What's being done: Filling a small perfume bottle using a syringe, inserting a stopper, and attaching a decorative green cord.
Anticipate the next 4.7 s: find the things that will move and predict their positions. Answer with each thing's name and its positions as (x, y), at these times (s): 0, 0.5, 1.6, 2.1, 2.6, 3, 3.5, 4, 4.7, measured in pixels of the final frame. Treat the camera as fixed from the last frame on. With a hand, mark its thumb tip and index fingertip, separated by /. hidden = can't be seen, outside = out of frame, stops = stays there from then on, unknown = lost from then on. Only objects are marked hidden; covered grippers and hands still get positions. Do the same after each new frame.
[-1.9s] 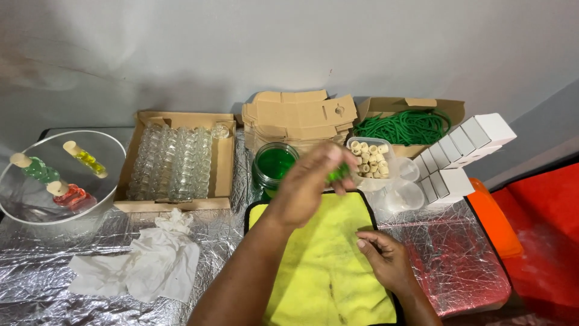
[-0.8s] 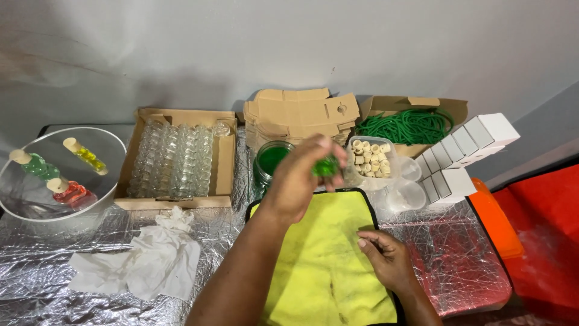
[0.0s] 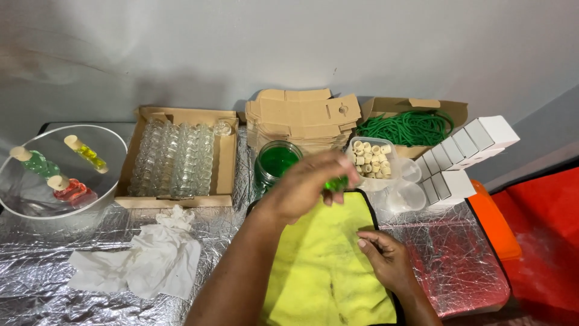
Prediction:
small glass bottle of green perfume: (336, 183) (294, 143) hidden (294, 146) (322, 157) (351, 197) (297, 146) (338, 182) (384, 222)
left hand: (345, 165)/(354, 181) (276, 122)/(300, 128) (378, 234)/(363, 249) (275, 123)/(301, 133) (315, 137)/(336, 148) (364, 180)/(371, 198) (278, 126)/(304, 132) (390, 226)/(387, 238) (400, 232)/(400, 226)
right hand: (360, 244)/(357, 235) (361, 243)/(358, 234) (360, 244)/(360, 247) (361, 244)/(357, 235) (361, 244)/(357, 235) (360, 245)/(356, 235) (361, 244)/(358, 234) (360, 244)/(357, 240) (362, 244)/(360, 248)

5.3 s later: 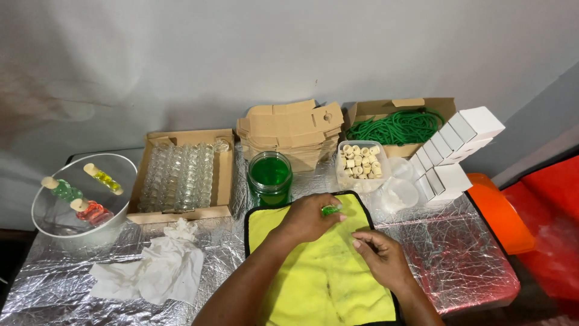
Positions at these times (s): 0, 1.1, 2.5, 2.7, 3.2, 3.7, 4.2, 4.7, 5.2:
small wooden bottle cap: hidden hidden (323, 210) (321, 207) (317, 205) (316, 204) (315, 205) (313, 201) (312, 199)
length of green cord: hidden hidden hidden hidden hidden hidden (403, 109) (341, 229) (335, 227)
left hand: (345, 216)/(339, 205) (330, 211)/(321, 193) (328, 216)/(328, 192) (327, 212)/(327, 193) (326, 209)/(325, 193) (324, 208)/(323, 194) (324, 209)/(323, 196) (321, 207)/(321, 192) (320, 205)/(320, 191)
right hand: (355, 244)/(351, 235) (358, 165)/(349, 153) (329, 211)/(323, 206) (341, 195)/(335, 187) (386, 130)/(382, 128) (390, 124)/(383, 120) (428, 123)/(417, 108) (375, 225)/(368, 213) (325, 260)/(323, 254)

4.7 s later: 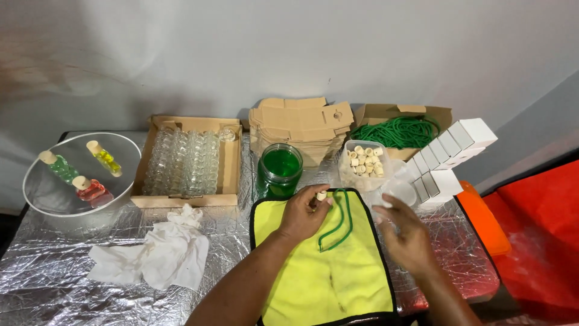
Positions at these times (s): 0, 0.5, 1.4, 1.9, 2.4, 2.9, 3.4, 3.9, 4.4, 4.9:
small wooden bottle cap: (321, 195) (320, 193) (328, 191) (328, 193) (332, 199) (335, 203) stops
length of green cord: (347, 222) (342, 220) (350, 227) (338, 229) stops
left hand: (329, 200)/(329, 187) (328, 198)/(328, 185) (331, 198)/(332, 182) (330, 201)/(330, 184) (335, 208)/(334, 192) (338, 214)/(339, 196) stops
right hand: (382, 219)/(374, 208) (330, 251)/(328, 245) (355, 210)/(352, 205) (342, 215)/(338, 213) (342, 212)/(338, 214) (342, 213)/(338, 214) (341, 215)/(337, 215) (341, 216)/(335, 216) (340, 214)/(335, 214) (340, 214)/(339, 209)

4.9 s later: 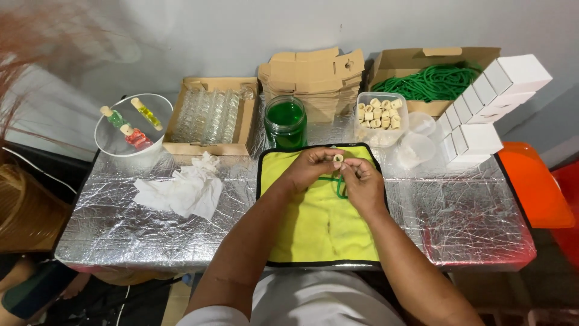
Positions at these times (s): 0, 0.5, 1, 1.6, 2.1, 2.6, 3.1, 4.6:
small wooden bottle cap: (338, 159) (339, 162) (340, 164) (337, 164) (336, 169) (336, 170) (336, 172) (333, 164)
length of green cord: (339, 183) (336, 185) (336, 185) (335, 185) (334, 187) (335, 186) (337, 186) (408, 208)
left hand: (340, 166)/(344, 152) (338, 163)/(341, 154) (335, 158)/(339, 158) (333, 156)/(337, 159) (335, 160)/(339, 163) (332, 157)/(337, 161) (326, 152)/(332, 156) (317, 147)/(322, 146)
right hand: (342, 166)/(342, 162) (338, 170)/(339, 153) (338, 171)/(340, 152) (337, 172)/(339, 155) (337, 167)/(334, 166) (337, 168)/(333, 168) (337, 169)/(333, 170) (330, 172)/(332, 152)

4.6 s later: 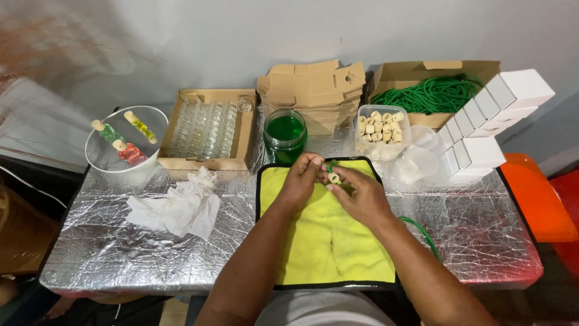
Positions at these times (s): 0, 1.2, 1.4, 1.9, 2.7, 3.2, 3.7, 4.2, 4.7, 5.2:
small wooden bottle cap: (334, 178) (333, 185) (330, 186) (329, 189) stops
length of green cord: (412, 223) (410, 223) (406, 222) (339, 194) stops
left hand: (317, 160)/(322, 159) (322, 189)/(319, 188) (314, 190)/(311, 189) (308, 192)/(304, 192) (295, 196)/(293, 195) (287, 196)/(285, 196) (281, 199)/(280, 199) (274, 201)/(273, 199) (265, 201)/(265, 199) (261, 202)/(261, 200)
right hand: (331, 187)/(333, 167) (333, 190)/(328, 176) (330, 191)/(325, 178) (329, 194)/(323, 180) stops

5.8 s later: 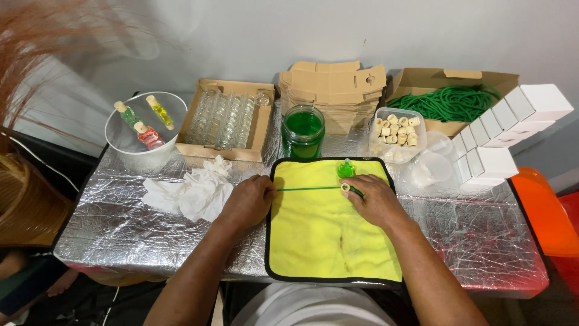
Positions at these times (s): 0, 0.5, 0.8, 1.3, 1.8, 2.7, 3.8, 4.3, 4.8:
small wooden bottle cap: (346, 187) (346, 187) (347, 184) (347, 185) (347, 185) (345, 167) (345, 157) (348, 142) (345, 160)
length of green cord: (338, 187) (338, 187) (339, 185) (339, 186) (339, 186) (336, 171) (336, 160) (337, 146) (346, 174)
left hand: (273, 194)/(270, 192) (269, 191)/(269, 191) (272, 183)/(275, 180) (275, 192)/(276, 189) (267, 193)/(266, 194) (327, 165)/(329, 173) (331, 151)/(342, 158) (343, 153)/(351, 158) (337, 156)/(339, 164)
right hand: (345, 192)/(338, 180) (346, 192)/(338, 179) (349, 191)/(342, 177) (347, 191)/(343, 177) (348, 192)/(344, 178) (347, 176)/(341, 160) (345, 164)/(339, 149) (347, 151)/(343, 134) (349, 169)/(341, 153)

